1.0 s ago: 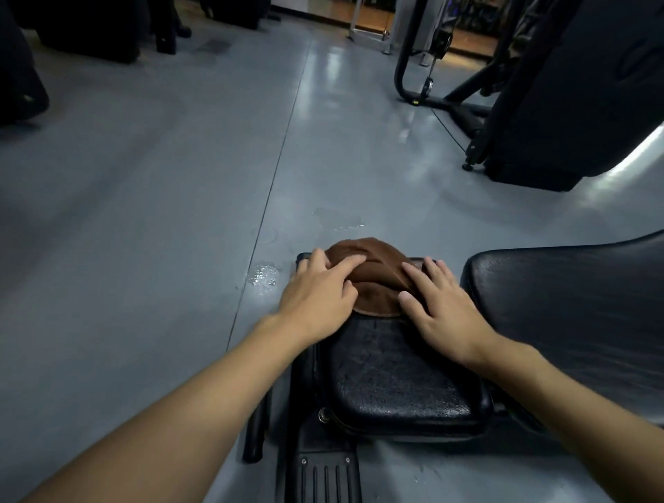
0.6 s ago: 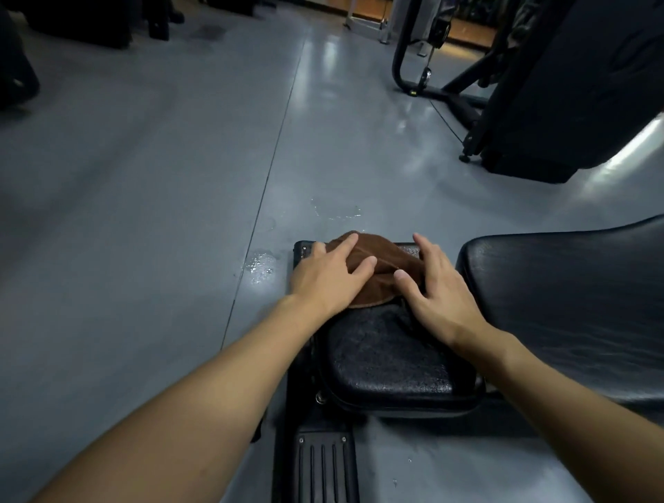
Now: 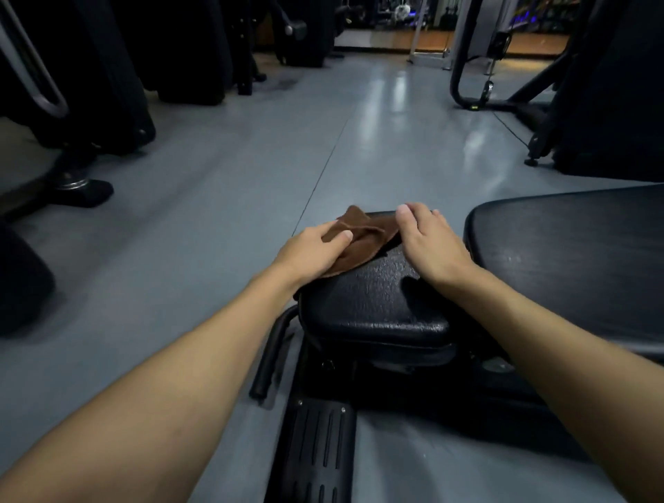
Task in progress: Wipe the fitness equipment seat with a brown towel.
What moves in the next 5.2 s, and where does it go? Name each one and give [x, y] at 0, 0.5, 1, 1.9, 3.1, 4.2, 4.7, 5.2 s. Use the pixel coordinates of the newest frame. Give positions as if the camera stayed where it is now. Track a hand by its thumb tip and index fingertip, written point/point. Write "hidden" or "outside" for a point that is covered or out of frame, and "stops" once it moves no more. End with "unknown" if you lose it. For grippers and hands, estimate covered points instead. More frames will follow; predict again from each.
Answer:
brown towel: [358, 241] [355, 258] [355, 313] [400, 318] [434, 197] [385, 261] [388, 282] [420, 329]
left hand: [353, 232]/[348, 225] [341, 248]/[347, 256] [356, 338]/[352, 284] [400, 368]/[430, 288] [392, 182]/[413, 139] [304, 325]/[325, 272] [284, 294]/[325, 264] [328, 295]/[366, 267]
right hand: [399, 207]/[394, 219] [406, 237]/[411, 227] [494, 270]/[491, 273] [537, 272]/[519, 294] [485, 183]/[480, 157] [350, 274]/[350, 255] [346, 295]/[350, 265] [409, 376]/[406, 308]

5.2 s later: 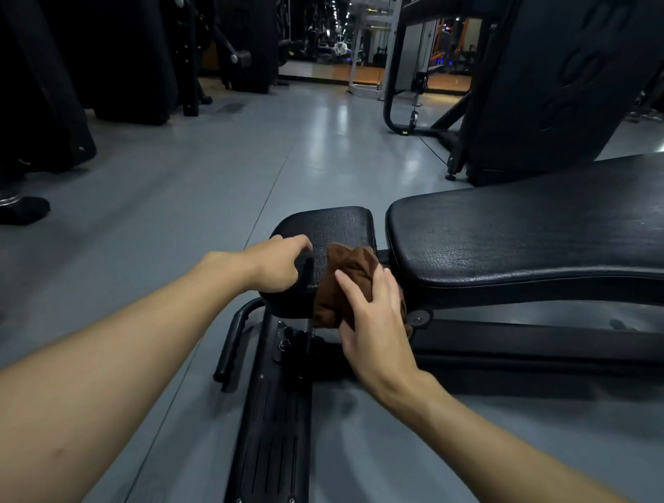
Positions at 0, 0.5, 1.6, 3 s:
brown towel: [351, 284] [359, 289] hidden outside
left hand: [281, 266]/[310, 246] [340, 243]/[328, 270] unknown
right hand: [346, 321]/[339, 269] [356, 316]/[353, 264] unknown

